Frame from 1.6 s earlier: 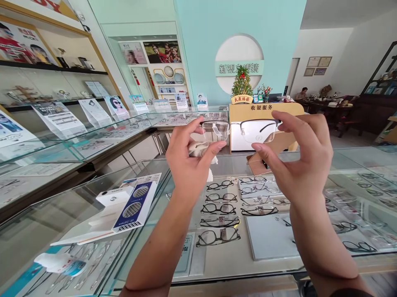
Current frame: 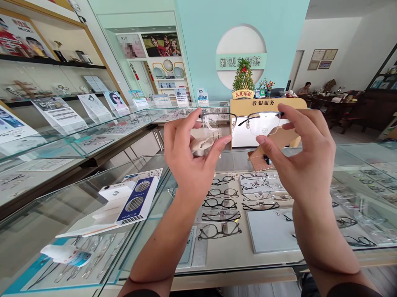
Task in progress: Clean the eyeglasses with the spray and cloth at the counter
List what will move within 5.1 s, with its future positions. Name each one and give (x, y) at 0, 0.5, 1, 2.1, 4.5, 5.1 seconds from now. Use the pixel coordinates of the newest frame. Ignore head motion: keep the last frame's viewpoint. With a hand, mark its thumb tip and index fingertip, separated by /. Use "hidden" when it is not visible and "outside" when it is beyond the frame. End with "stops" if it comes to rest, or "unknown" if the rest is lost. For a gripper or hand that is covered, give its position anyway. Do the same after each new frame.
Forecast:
half-rim eyeglasses: (240, 122) (241, 122) (241, 122) (239, 126) (263, 224) (264, 221)
right hand: (261, 138)/(274, 105) (261, 138)/(275, 105) (262, 138)/(275, 105) (284, 123)/(272, 116) (266, 225)/(266, 225) (266, 205)/(266, 204)

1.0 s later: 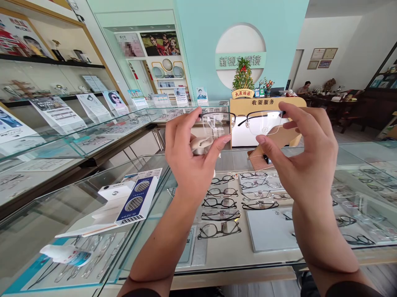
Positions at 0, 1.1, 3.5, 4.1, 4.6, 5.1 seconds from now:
half-rim eyeglasses: (240, 121) (237, 125) (263, 223) stops
dark thin-framed eyeglasses: (261, 205) (261, 205) (261, 205) (261, 205) (258, 196) (231, 148)
beige cleaning cloth: (202, 146) (201, 148) hidden hidden (176, 164) (182, 162)
left hand: (229, 136)/(204, 111) (227, 141)/(196, 109) unknown
right hand: (261, 138)/(274, 105) (283, 123)/(271, 116) (266, 224)/(265, 224) (266, 205)/(265, 203) (267, 194)/(264, 196) (241, 151)/(231, 153)

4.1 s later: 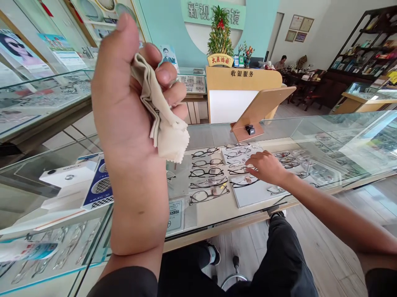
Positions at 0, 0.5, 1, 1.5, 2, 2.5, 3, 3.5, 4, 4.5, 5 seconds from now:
dark thin-framed eyeglasses: (241, 170) (243, 162) (222, 105) (221, 100) (217, 97) (222, 95) (230, 94) (248, 69) (275, 54) (271, 67) (283, 61)
beige cleaning cloth: hidden (155, 114) (157, 111) (196, 116) (196, 114) (195, 105) (177, 83) (213, 114) (176, 140) (152, 206) (144, 221)
right hand: (249, 169)/(248, 169) (250, 159)/(248, 162) (232, 107)/(221, 111) (234, 105)/(222, 111) (227, 100)/(222, 105) (229, 95)/(231, 102) (239, 88)/(243, 96) (259, 64)/(255, 76) (282, 56)/(274, 63) (282, 59)/(272, 67) (297, 63)/(283, 70)

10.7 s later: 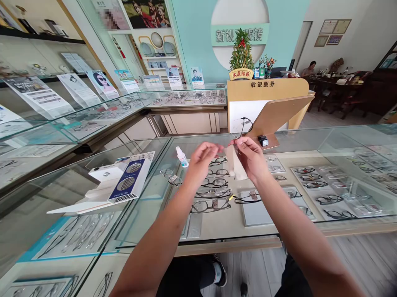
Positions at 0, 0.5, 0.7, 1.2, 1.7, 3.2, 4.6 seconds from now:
dark thin-framed eyeglasses: (239, 138) (230, 140) (230, 140) (230, 142) (230, 141) (218, 153) (220, 158)
beige cleaning cloth: (234, 161) (229, 171) (228, 171) (225, 167) (224, 167) (208, 161) (207, 166)
left hand: (218, 149)/(217, 154) (234, 163)/(233, 161) (233, 163)/(235, 161) (234, 160)/(234, 157) (227, 155)/(230, 159) (211, 145)/(215, 150) (211, 145)/(214, 155)
right hand: (237, 141)/(239, 143) (229, 148)/(230, 150) (230, 147)/(231, 150) (230, 147)/(231, 152) (231, 147)/(231, 152) (219, 159)/(223, 164) (220, 166)/(220, 167)

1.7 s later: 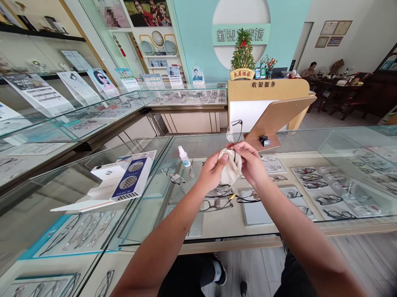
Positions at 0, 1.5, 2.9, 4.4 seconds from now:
dark thin-framed eyeglasses: (234, 141) (222, 153) (223, 157) (233, 154)
beige cleaning cloth: (230, 166) (215, 159) (215, 164) (218, 160)
left hand: (231, 155)/(233, 158) (215, 144)/(218, 149) (215, 145)/(217, 155) (234, 163)/(223, 138)
right hand: (234, 146)/(235, 151) (223, 158)/(227, 164) (224, 165)/(223, 166) (236, 156)/(240, 162)

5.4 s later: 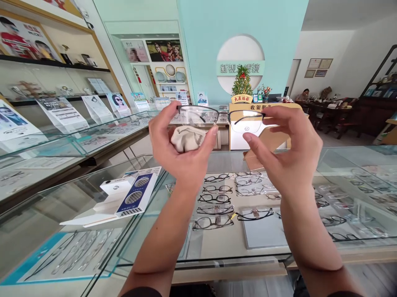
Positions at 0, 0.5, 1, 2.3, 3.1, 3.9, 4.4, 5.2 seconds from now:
beige cleaning cloth: (188, 139) (190, 138) (189, 135) (192, 140) (195, 133) (192, 140) (193, 138) (196, 136)
left hand: (215, 127)/(179, 103) (214, 130)/(185, 108) (215, 130)/(191, 111) (219, 134)/(189, 108) (216, 130)/(194, 105) (220, 134)/(185, 112) (217, 133)/(186, 111) (218, 133)/(191, 112)
right hand: (247, 136)/(259, 113) (243, 134)/(251, 113) (248, 134)/(259, 107) (245, 130)/(251, 107) (245, 133)/(258, 105) (242, 134)/(249, 109) (243, 134)/(251, 110) (261, 119)/(255, 118)

